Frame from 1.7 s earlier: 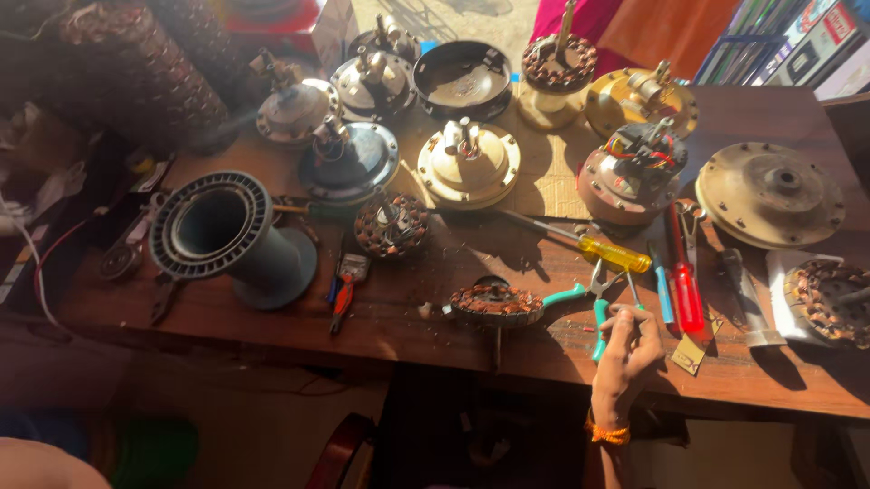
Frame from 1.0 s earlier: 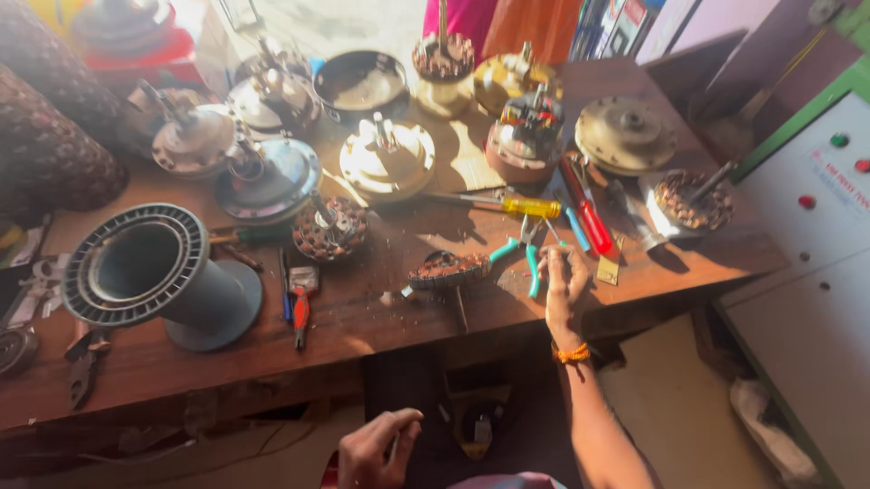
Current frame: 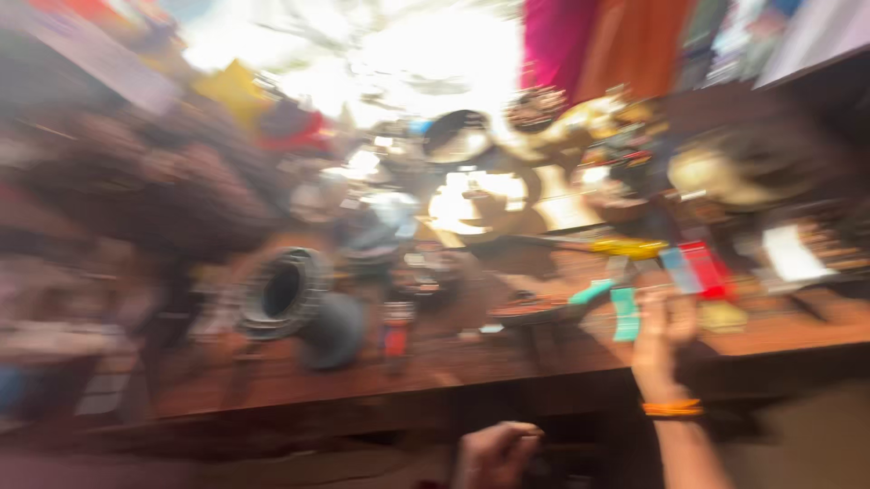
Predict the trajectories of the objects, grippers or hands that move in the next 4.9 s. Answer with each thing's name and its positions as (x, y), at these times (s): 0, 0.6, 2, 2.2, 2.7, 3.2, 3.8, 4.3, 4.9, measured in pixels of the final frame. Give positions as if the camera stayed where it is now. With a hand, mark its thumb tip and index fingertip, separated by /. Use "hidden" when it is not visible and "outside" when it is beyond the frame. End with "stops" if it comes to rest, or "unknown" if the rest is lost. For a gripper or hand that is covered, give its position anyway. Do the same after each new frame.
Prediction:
left hand: (531, 437)/(534, 433) (509, 421)/(511, 411) (454, 344)/(460, 353) (456, 346)/(462, 355) (428, 352)/(458, 356) (534, 359)/(521, 336) (526, 346)/(506, 310) (485, 369)/(490, 368) (483, 379)/(485, 379)
right hand: (664, 278)/(660, 288) (728, 321)/(722, 320) (719, 314)/(707, 321) (670, 314)/(665, 324) (670, 300)/(664, 309) (680, 300)/(675, 309) (665, 305)/(659, 311) (699, 300)/(694, 306) (716, 303)/(716, 312)

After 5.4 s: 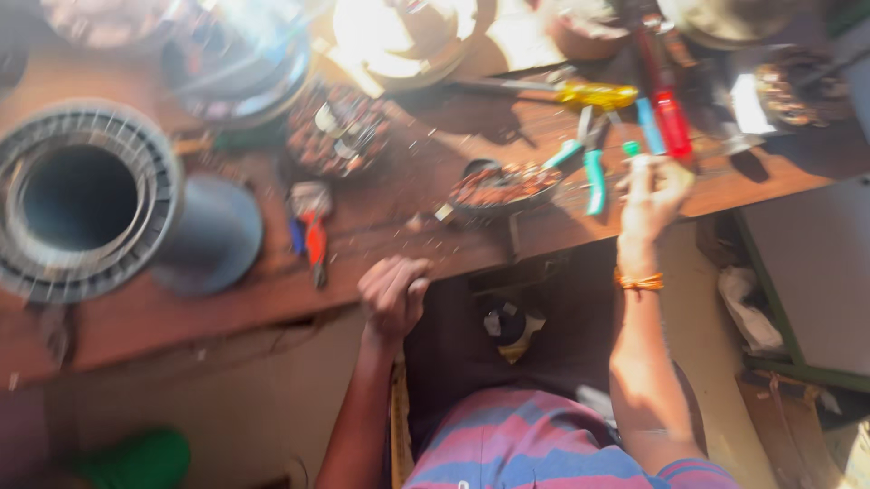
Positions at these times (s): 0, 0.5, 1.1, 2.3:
left hand: (426, 271)/(425, 267) (424, 281)/(420, 270) (417, 250)/(412, 250) (408, 241)/(407, 243)

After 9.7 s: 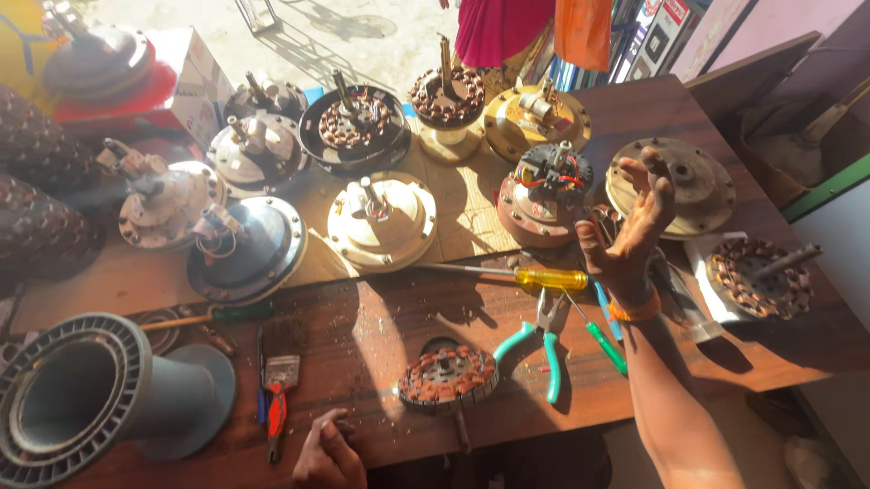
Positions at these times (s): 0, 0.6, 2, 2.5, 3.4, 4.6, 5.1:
left hand: (322, 422)/(343, 412) (327, 412)/(341, 409) (364, 322)/(380, 338) (361, 390)/(349, 387) (344, 380)/(339, 375) outside/(446, 479) outside/(442, 479)
right hand: (582, 215)/(679, 171) (570, 222)/(627, 164) (524, 259)/(514, 237) (520, 257)/(502, 246) (563, 330)/(551, 318) (570, 331)/(560, 322) (568, 327)/(557, 323)

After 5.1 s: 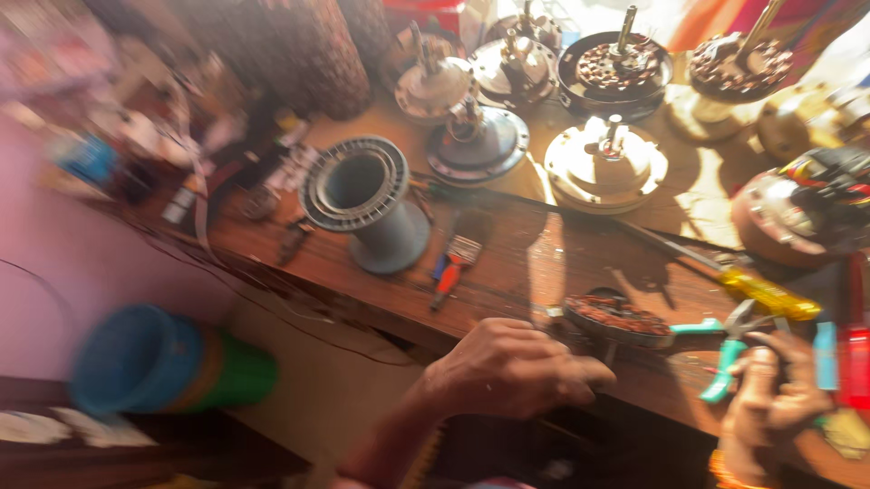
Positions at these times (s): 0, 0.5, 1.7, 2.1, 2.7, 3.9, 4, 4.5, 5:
copper-wound fan stator with shaft: (617, 319) (617, 319) (617, 319) (617, 319) (617, 319) (619, 311) (620, 303) (614, 290) (614, 296)
left hand: (580, 396)/(600, 377) (553, 417)/(560, 408) (554, 357)/(560, 344) (568, 349)/(583, 296) (565, 323)/(571, 265) (573, 322)/(594, 293) (575, 312)/(594, 286) (564, 319)/(575, 265) (574, 317)/(578, 290)
right hand: (758, 353)/(747, 343) (735, 350)/(730, 334) (725, 358)/(727, 334) (867, 276)/outside (668, 351)/(689, 300) (659, 331)/(666, 305) (655, 320)/(665, 297) (696, 338)/(700, 323) (687, 337)/(686, 330)

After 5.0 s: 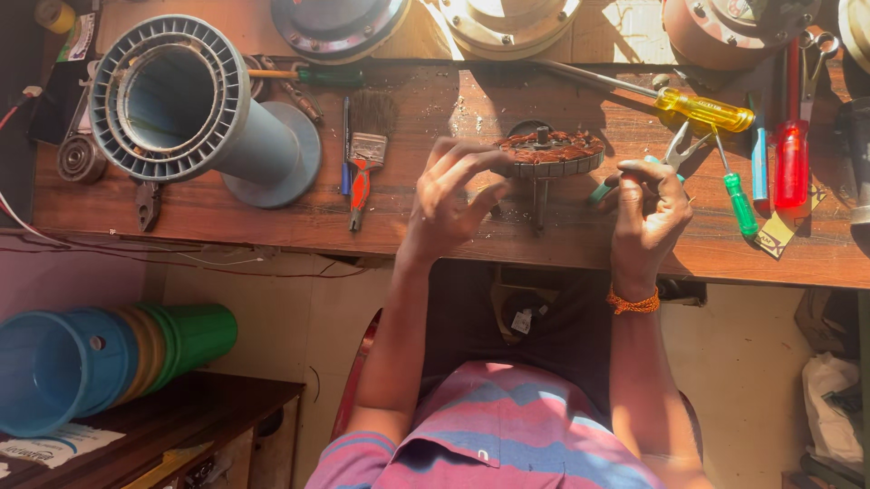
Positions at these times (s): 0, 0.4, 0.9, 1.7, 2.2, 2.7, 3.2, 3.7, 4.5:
left hand: (508, 186)/(506, 155) (526, 194)/(529, 151) (536, 200)/(538, 152) (549, 187)/(550, 147) (554, 183)/(555, 146) (554, 182)/(553, 143) (556, 182)/(554, 145) (565, 180)/(571, 142) (563, 180)/(565, 144)
right hand: (626, 174)/(624, 166) (622, 173)/(618, 163) (622, 174)/(619, 164) (560, 204)/(562, 199) (570, 202)/(566, 194) (584, 204)/(574, 200) (614, 202)/(599, 198) (613, 197)/(611, 192) (597, 202)/(592, 196)

